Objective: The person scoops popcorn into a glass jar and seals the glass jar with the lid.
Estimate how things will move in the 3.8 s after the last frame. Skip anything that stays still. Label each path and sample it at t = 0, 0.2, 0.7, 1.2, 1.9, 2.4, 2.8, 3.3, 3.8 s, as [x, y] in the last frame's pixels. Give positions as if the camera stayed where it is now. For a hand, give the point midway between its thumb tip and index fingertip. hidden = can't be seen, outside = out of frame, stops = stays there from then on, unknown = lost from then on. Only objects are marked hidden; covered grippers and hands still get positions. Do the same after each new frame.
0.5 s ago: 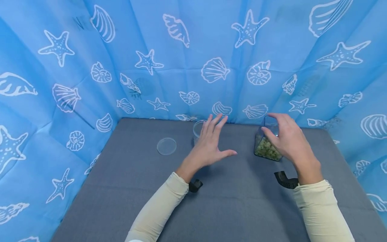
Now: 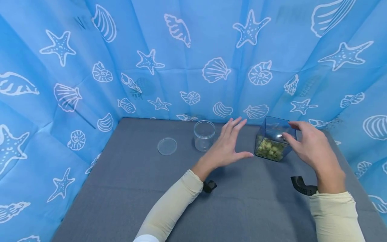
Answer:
metal scoop: [282, 136] [282, 136] [282, 136] [290, 139] [289, 135] [291, 130] [292, 130] [289, 131] [288, 133]
left hand: [253, 137] [256, 136] [265, 133] [271, 132] [275, 138] [276, 140] [276, 133] stops
right hand: [290, 128] [294, 133] [298, 144] [300, 142] [302, 137] [305, 130] [301, 131] [298, 131] [297, 131]

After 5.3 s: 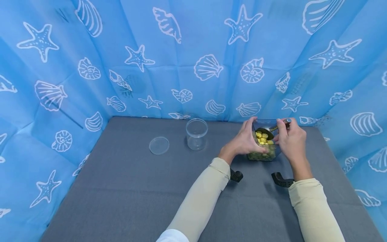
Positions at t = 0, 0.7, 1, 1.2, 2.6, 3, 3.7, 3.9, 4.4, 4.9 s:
metal scoop: [270, 130] [269, 132] [270, 130] [272, 130] [275, 133] [275, 132] [276, 133] stops
right hand: [282, 121] [283, 122] [289, 122] [294, 122] [303, 132] [301, 132] [303, 133] [306, 133] [304, 137] [306, 139]

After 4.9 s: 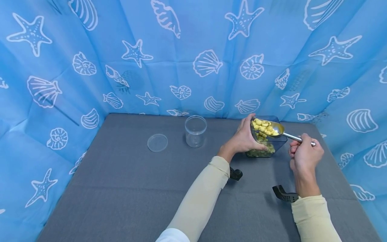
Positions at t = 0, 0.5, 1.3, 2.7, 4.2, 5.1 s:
metal scoop: [278, 130] [280, 131] [284, 129] [280, 122] [239, 111] [221, 117]
left hand: [265, 129] [266, 129] [266, 129] [263, 129] [214, 110] [206, 119]
right hand: [304, 136] [309, 139] [312, 136] [308, 124] [268, 110] [247, 114]

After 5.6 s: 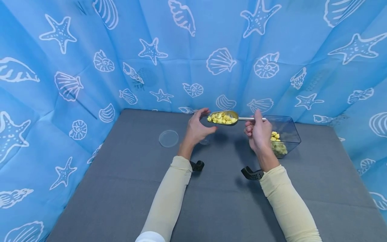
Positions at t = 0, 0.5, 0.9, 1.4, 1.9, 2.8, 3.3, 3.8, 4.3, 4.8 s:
metal scoop: [231, 118] [230, 118] [230, 117] [229, 117] [228, 116] [229, 115] [243, 115] [261, 110] [283, 107] [296, 113]
left hand: [217, 117] [216, 117] [217, 117] [217, 117] [217, 117] [216, 118] [218, 117] [227, 112] [252, 115] [265, 119]
right hand: [256, 113] [256, 114] [257, 112] [255, 110] [253, 105] [254, 105] [270, 103] [291, 100] [319, 96] [329, 97]

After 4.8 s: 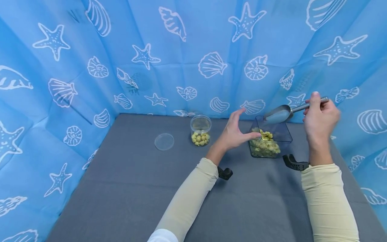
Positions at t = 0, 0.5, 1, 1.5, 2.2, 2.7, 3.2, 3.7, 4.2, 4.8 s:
metal scoop: [285, 113] [276, 120] [269, 126] [266, 127] [267, 129] [266, 128] [266, 127] [266, 127] [270, 126] [274, 127]
left hand: [257, 120] [266, 128] [269, 128] stops
right hand: [315, 97] [295, 107] [278, 113] [274, 118] [280, 116] [281, 116] [284, 116] [285, 116] [291, 115] [298, 118]

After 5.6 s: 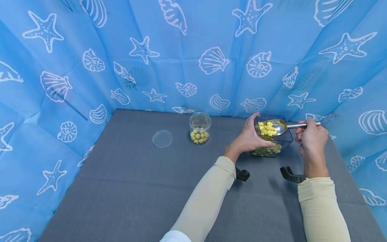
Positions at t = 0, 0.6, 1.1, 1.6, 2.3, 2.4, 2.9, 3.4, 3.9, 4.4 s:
metal scoop: [280, 127] [279, 128] [282, 127] [283, 126] [284, 128] [285, 129] [284, 129] [290, 129] [296, 127] [292, 124]
left hand: [271, 126] [271, 126] [271, 126] [271, 126] [276, 122] stops
right hand: [309, 121] [305, 127] [308, 127] [310, 128] [314, 128] [314, 128] [314, 128] [322, 128] [327, 130] [322, 127]

